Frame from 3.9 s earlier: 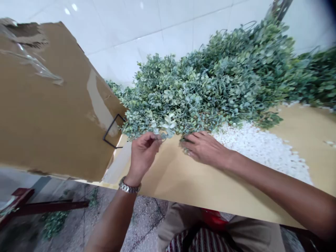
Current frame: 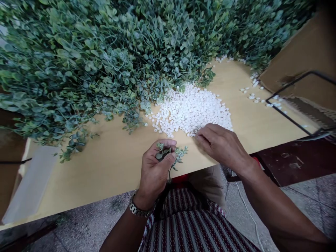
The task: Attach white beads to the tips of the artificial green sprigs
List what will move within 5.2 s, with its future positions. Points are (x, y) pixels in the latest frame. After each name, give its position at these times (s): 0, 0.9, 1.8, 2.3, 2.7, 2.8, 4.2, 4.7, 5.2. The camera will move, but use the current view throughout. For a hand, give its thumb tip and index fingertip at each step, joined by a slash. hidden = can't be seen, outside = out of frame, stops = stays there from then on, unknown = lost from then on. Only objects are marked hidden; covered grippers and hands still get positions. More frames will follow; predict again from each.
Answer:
green leafy sprig: (171, 154) (176, 156) (182, 162) (182, 163) (183, 164) (184, 165) (197, 165) (197, 166) (191, 167)
small white bead: hidden (202, 143) (199, 160) (198, 161) (201, 162) (201, 162) (213, 162) (212, 164) (206, 164)
left hand: (177, 153)/(175, 146) (182, 155)/(186, 151) (193, 161)/(196, 165) (190, 162)/(195, 166) (190, 162)/(197, 167) (191, 163)/(198, 168) (201, 164)/(207, 170) (200, 165)/(208, 169) (197, 164)/(205, 169)
right hand: (199, 136)/(199, 140) (207, 144)/(203, 145) (199, 160)/(200, 160) (199, 161)/(200, 160) (200, 161)/(202, 161) (201, 161)/(202, 161) (211, 161)/(216, 161) (209, 162)/(215, 163) (208, 162)/(210, 163)

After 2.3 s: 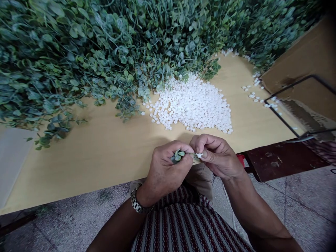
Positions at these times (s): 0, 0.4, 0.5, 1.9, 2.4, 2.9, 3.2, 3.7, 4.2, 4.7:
green leafy sprig: (181, 156) (182, 158) (183, 158) (197, 159) (197, 160) (191, 161) (189, 161) (186, 160) (183, 157) (184, 160)
small white bead: (199, 155) (202, 156) (201, 156) (215, 157) (214, 158) (207, 159) (205, 158) (199, 155) (194, 152) (192, 151)
left hand: (189, 156)/(195, 160) (189, 156)/(197, 161) (190, 156)/(198, 162) (201, 158)/(208, 164) (200, 159)/(209, 163) (196, 158)/(206, 163) (194, 157)/(201, 163) (193, 155)/(198, 160) (191, 151)/(192, 156) (191, 155)/(192, 161)
right hand: (200, 155)/(201, 154) (201, 155)/(203, 155) (202, 155)/(202, 155) (214, 155)/(217, 156) (211, 156)/(217, 158) (209, 157)/(211, 158) (205, 155)/(207, 156) (201, 153)/(201, 155) (199, 152)/(194, 152) (193, 155)/(198, 155)

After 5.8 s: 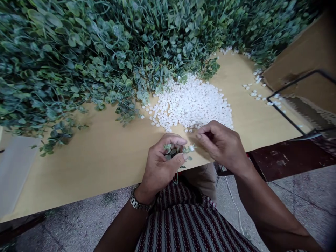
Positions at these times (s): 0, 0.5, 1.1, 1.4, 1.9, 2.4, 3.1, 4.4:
green leafy sprig: (177, 152) (185, 155) (186, 155) (183, 155) (182, 157) (185, 163) (183, 165) (180, 164)
small white bead: (192, 148) (187, 147) (182, 148) (190, 151) (186, 152) (190, 157) (189, 160) (185, 159)
small white bead: (198, 136) (197, 151) (208, 149) (198, 152) (201, 157) (201, 162) (197, 163) (192, 162)
left hand: (189, 154)/(188, 146) (192, 152)/(189, 150) (188, 149)/(189, 152) (196, 155)/(196, 154) (191, 154)/(195, 157) (193, 160)/(199, 163) (191, 163)/(197, 167) (189, 161)/(194, 167)
right hand: (199, 137)/(199, 138) (197, 152)/(199, 154) (210, 151)/(210, 152) (200, 154)/(199, 154) (201, 156)/(203, 158) (202, 161)/(200, 163) (198, 162)/(198, 164) (193, 162)/(197, 163)

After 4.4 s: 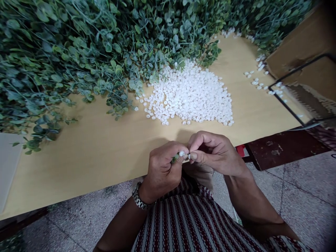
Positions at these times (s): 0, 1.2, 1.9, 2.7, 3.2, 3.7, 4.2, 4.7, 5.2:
green leafy sprig: (177, 158) (180, 156) (186, 158) (182, 163) (178, 155) (180, 155) (183, 157) (183, 161) (182, 163)
small white bead: (182, 153) (181, 149) hidden hidden (194, 158) (194, 157) (195, 159) (192, 163) (191, 165)
small white bead: hidden hidden hidden hidden hidden (188, 146) (191, 150) (190, 156) (187, 159)
left hand: (186, 155)/(192, 161) (191, 153)/(192, 156) (196, 161)/(194, 130) (180, 157)/(185, 158) (172, 146)/(175, 151) (179, 149)/(184, 151) (181, 150)/(187, 157) (183, 155)/(189, 164) (179, 157)/(186, 166)
right hand: (190, 156)/(194, 156) (197, 154)/(197, 152) (193, 158)/(191, 158) (187, 153)/(185, 158) (185, 121)/(184, 126) (189, 146)/(187, 146) (191, 151)/(190, 149) (190, 156)/(190, 157) (188, 157)/(187, 158)

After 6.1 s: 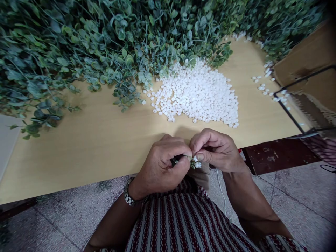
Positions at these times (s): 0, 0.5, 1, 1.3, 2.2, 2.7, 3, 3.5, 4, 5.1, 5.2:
green leafy sprig: hidden hidden hidden hidden hidden hidden (109, 101) (132, 139) (138, 139) (151, 166) (153, 164)
green sprig with curved stem: hidden hidden hidden hidden hidden hidden (116, 83) (114, 112) (129, 110) stops
small white bead: (198, 165) (198, 164) (198, 160) (199, 157) hidden hidden hidden hidden hidden hidden hidden
small white bead: (195, 158) (194, 158) (194, 151) (194, 148) hidden hidden hidden hidden hidden hidden hidden
left hand: (186, 157)/(193, 166) (186, 158)/(194, 166) (190, 153)/(195, 159) (193, 150)/(194, 155) (174, 208)/(174, 212) (125, 88)/(125, 96) (99, 121)/(104, 124) (118, 142)/(126, 137) (130, 134)/(134, 140) (154, 149)/(162, 146) (162, 151)/(165, 150)
right hand: (196, 159)/(198, 154) (195, 158)/(196, 154) (196, 151)/(193, 151) (198, 148)/(193, 145) (182, 122)/(172, 116) (177, 120)/(170, 122) (178, 118)/(176, 124) (176, 120)/(176, 124) (177, 121)/(171, 119) (167, 141)/(168, 148) (168, 142)/(169, 149)

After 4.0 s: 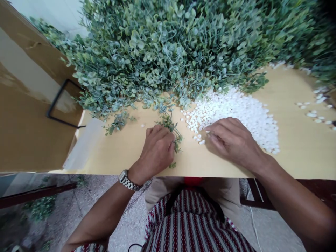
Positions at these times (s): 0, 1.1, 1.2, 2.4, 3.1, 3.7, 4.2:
green leafy sprig: (175, 146) (191, 166) (192, 166) (193, 172) (204, 175) (207, 176) (207, 177)
small white bead: hidden hidden hidden (212, 144) (220, 156) (223, 157) (221, 159)
left hand: (170, 140)/(172, 146) (193, 154)/(200, 153) (200, 157)/(202, 157) (199, 150)/(200, 155) (214, 157)/(215, 164) stops
right hand: (211, 135)/(205, 134) (205, 150)/(205, 156) (206, 151)/(205, 157) (211, 144)/(211, 147) (219, 154)/(219, 156) stops

